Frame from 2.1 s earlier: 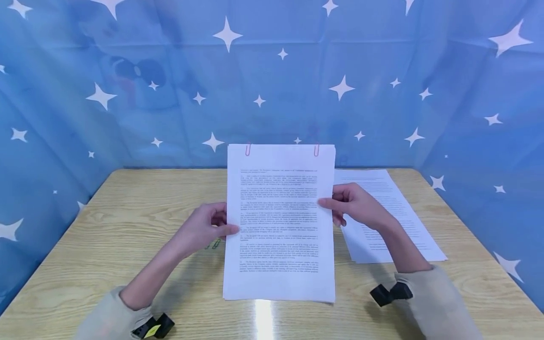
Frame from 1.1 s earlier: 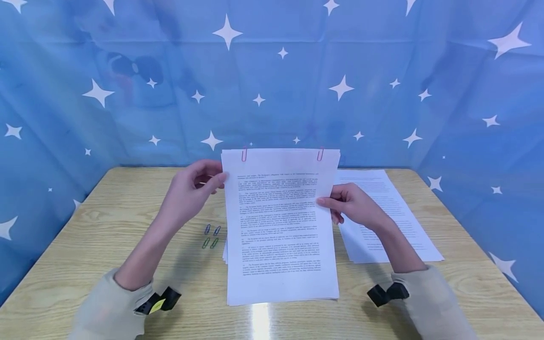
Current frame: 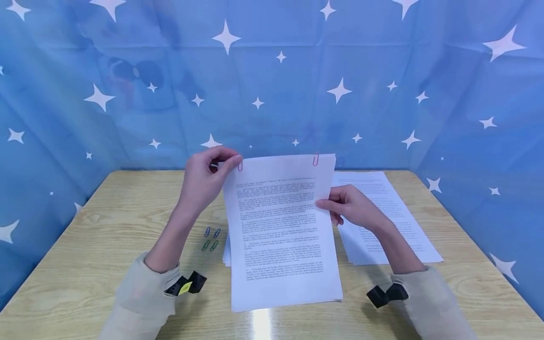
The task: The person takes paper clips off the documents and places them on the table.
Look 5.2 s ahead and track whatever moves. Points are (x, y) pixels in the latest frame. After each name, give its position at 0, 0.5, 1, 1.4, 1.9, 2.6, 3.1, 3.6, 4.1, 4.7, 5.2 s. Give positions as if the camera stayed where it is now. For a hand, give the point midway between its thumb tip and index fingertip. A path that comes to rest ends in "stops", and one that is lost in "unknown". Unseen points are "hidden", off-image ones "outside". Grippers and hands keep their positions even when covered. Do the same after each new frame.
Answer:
pink paper clip: (241, 164) (241, 164) (233, 155) (226, 151) (227, 164) (214, 199) (216, 230) (213, 248) (211, 258) stops
left hand: (248, 159) (247, 157) (240, 150) (231, 145) (232, 158) (223, 192) (224, 226) (221, 245) (219, 256) (218, 255) (217, 240)

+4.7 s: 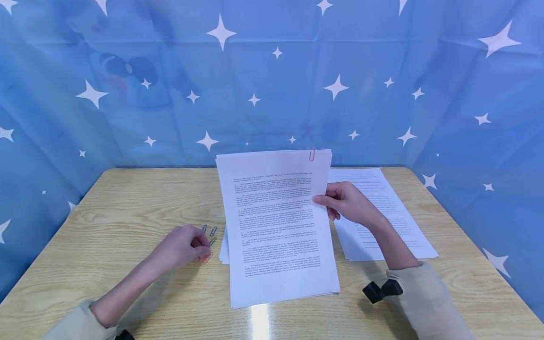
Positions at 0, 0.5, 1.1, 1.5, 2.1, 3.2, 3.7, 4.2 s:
pink paper clip: (312, 155) (311, 155) (311, 157) (312, 157) (309, 159) (303, 164) (301, 169) (300, 168)
left hand: (215, 254) (214, 238) (210, 197) (224, 180) (261, 164) (310, 158) (310, 164) (308, 162)

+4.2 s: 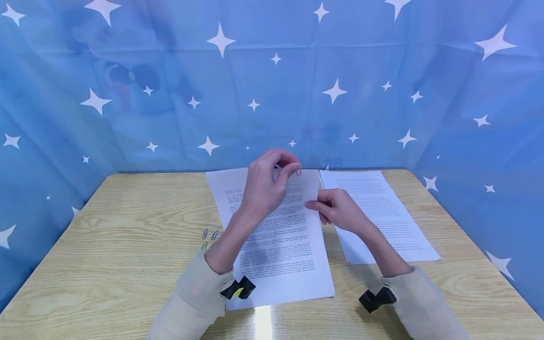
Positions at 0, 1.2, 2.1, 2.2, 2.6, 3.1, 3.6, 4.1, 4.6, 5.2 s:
pink paper clip: (298, 171) (274, 172) (239, 207) (236, 212) (221, 227) (207, 247) (201, 257) (199, 260) stops
left hand: (306, 165) (281, 166) (248, 203) (244, 208) (229, 223) (215, 242) (210, 254) (209, 258) (204, 246) (215, 221)

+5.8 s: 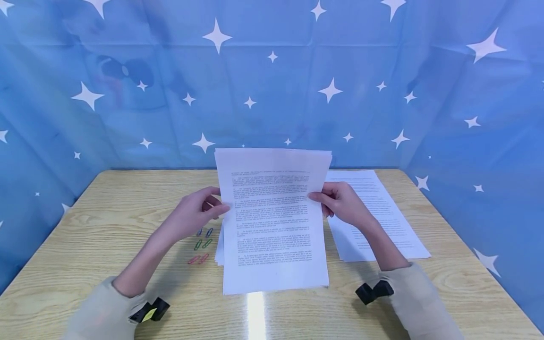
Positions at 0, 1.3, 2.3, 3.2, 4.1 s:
stack of printed white papers: (274, 222) (251, 198) (183, 196) (148, 211) (147, 218)
left hand: (234, 202) (218, 183) (154, 176) (123, 187) (116, 203)
right hand: (315, 197) (303, 193) (236, 190) (200, 202) (195, 214)

